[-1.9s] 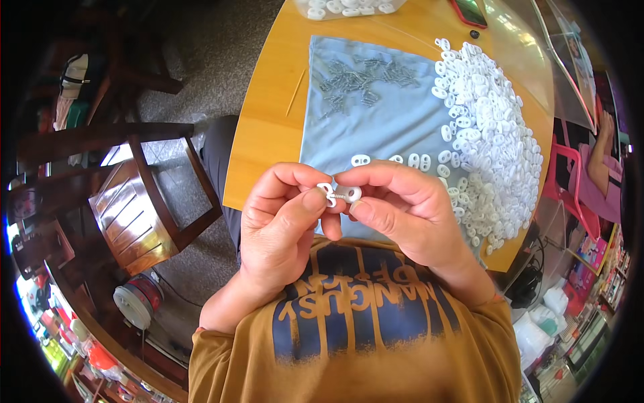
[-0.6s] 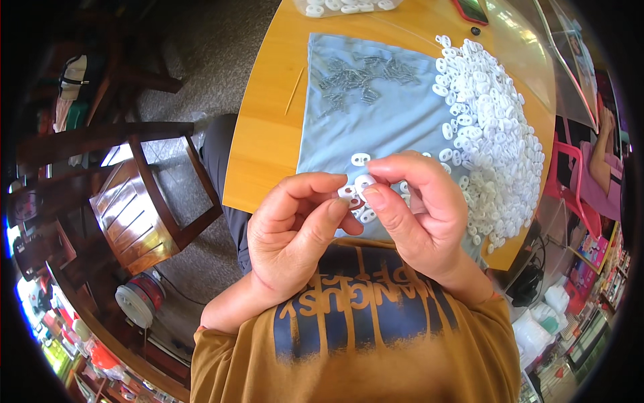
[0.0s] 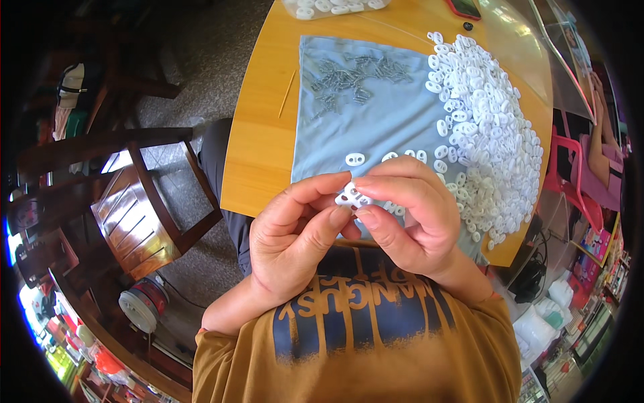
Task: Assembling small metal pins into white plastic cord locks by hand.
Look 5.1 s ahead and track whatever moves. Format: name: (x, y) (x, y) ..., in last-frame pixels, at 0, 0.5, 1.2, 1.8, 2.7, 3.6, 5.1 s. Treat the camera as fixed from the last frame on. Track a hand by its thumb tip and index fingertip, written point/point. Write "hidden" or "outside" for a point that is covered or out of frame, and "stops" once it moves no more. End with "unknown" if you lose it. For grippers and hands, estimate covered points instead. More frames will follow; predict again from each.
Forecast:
white oval cord lock shell: (347, 199) (358, 209) (369, 216) (369, 215) (370, 219) (327, 64) hidden
white two-hole cord lock insert: (357, 192) (365, 197) (371, 205) (369, 208) (370, 215) (330, 62) hidden
left hand: (339, 216)/(341, 174) (342, 223)/(350, 171) (355, 236)/(355, 186) (356, 235)/(354, 197) (355, 237)/(353, 204) (301, 72)/(309, 52) (343, 109)/(351, 97)
right hand: (361, 210)/(362, 183) (365, 213)/(362, 181) (371, 231)/(362, 186) (370, 229)/(360, 188) (358, 239)/(363, 202) (405, 197)/(418, 155) (391, 188)/(393, 173)

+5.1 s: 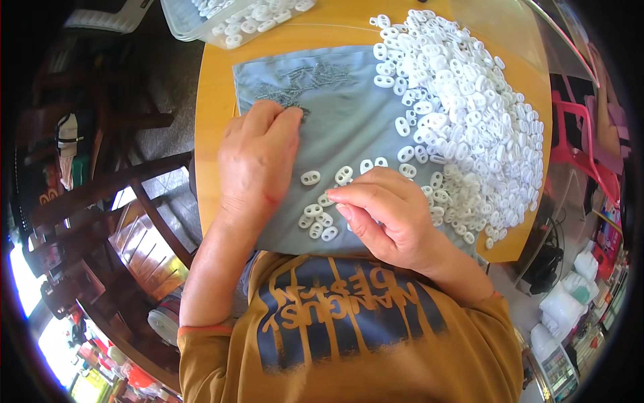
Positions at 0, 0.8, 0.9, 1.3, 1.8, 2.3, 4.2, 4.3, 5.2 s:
small tangle of metal springs: hidden (284, 137) (285, 146) (288, 169) (299, 133) hidden hidden hidden hidden
pile of small metal springs: (302, 83) (302, 83) (302, 83) (302, 83) (302, 83) (304, 83) (289, 102) (290, 101) hidden
left hand: (290, 130)/(295, 116) (273, 141)/(274, 137) (274, 150)/(278, 144) (282, 174)/(280, 168) (289, 142)/(284, 135) (326, 156)/(306, 97) (331, 179)/(320, 120) (328, 150)/(304, 91) unknown
right hand: (346, 207)/(339, 195) (345, 199)/(339, 186) (342, 187)/(336, 169) (295, 176)/(292, 174) (312, 147)/(316, 137) (336, 185)/(334, 135) (277, 86)/(259, 64) (274, 78)/(259, 62) (273, 50)/(251, 52)

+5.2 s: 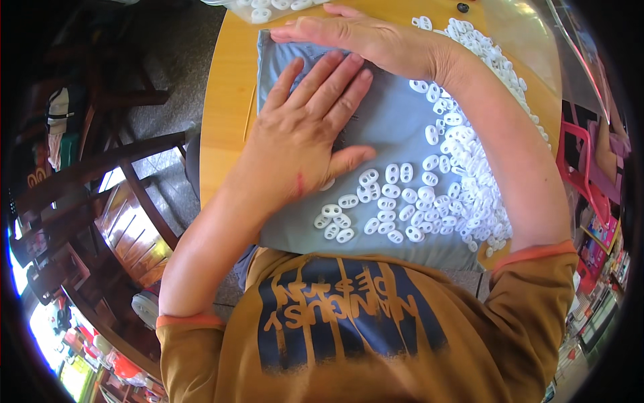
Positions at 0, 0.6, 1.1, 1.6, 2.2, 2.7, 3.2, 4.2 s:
pile of small metal springs: hidden hidden (330, 89) (334, 88) (338, 87) (342, 87) (333, 106) (333, 106)
right hand: (310, 33)/(276, 31) (309, 26)/(275, 26) (313, 35)/(276, 31) (309, 20)/(272, 34) (307, 27)/(274, 30) (304, 34)/(270, 28) (303, 14)/(275, 15) (346, 213)/(330, 189)

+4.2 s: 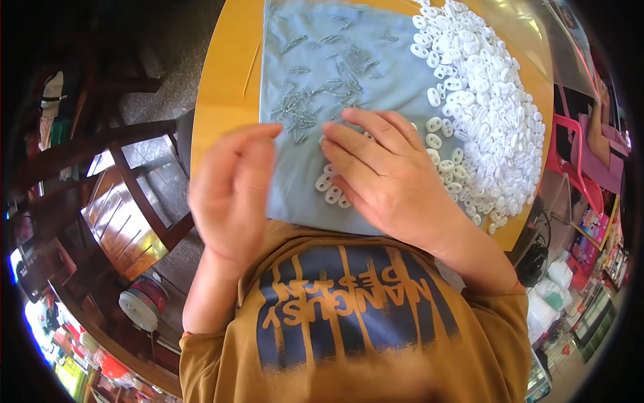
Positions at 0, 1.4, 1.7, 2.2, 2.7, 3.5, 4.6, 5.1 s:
left hand: (261, 141)/(269, 128) (324, 160)/(330, 117) (335, 148)/(342, 112) (340, 146)/(346, 112) (331, 143)/(339, 113) (337, 145)/(345, 118) (332, 143)/(350, 112) (336, 145)/(354, 116)
right hand: (348, 177)/(333, 147) (361, 193)/(358, 174) (367, 189)/(365, 172) stops

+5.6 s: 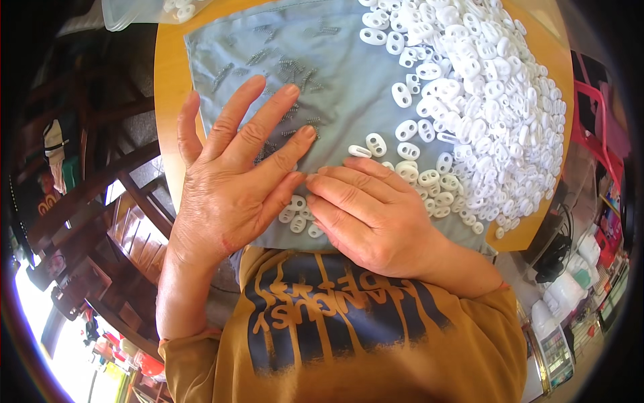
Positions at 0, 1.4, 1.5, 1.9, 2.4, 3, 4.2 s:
small metal spring: hidden (309, 142) (309, 140) (300, 141) (295, 195) (304, 211) (378, 187)
left hand: (284, 172)/(299, 137) (289, 152)/(293, 140) (290, 149)/(293, 140) (279, 147)/(283, 145) (281, 200)/(276, 199) (285, 206)/(280, 212) (315, 129)/(318, 118)
right hand: (327, 215)/(322, 201) (328, 215)/(321, 202) (329, 214)/(319, 201) (330, 218)/(325, 202) (308, 219)/(302, 198) (313, 221)/(308, 213) (380, 194)/(383, 186)

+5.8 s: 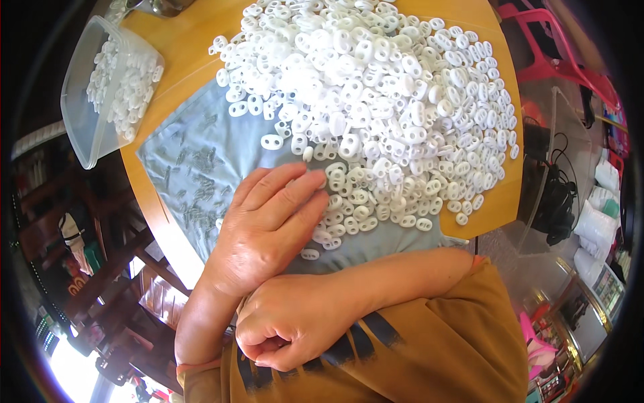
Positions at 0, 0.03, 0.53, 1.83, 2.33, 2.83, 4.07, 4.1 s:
left hand: (304, 219)/(321, 194) (303, 221)/(319, 196) (326, 197)/(344, 178) (333, 191)/(352, 175) (341, 189)/(348, 175) (330, 184)/(343, 175) (228, 271)/(211, 269) (228, 272)/(211, 269)
right hand: (268, 359)/(274, 350) (269, 359)/(274, 351) (276, 366)/(281, 358) (272, 358)/(278, 350) (269, 354)/(273, 348) (268, 354)/(273, 348) (222, 280)/(211, 274) (220, 281)/(209, 275)

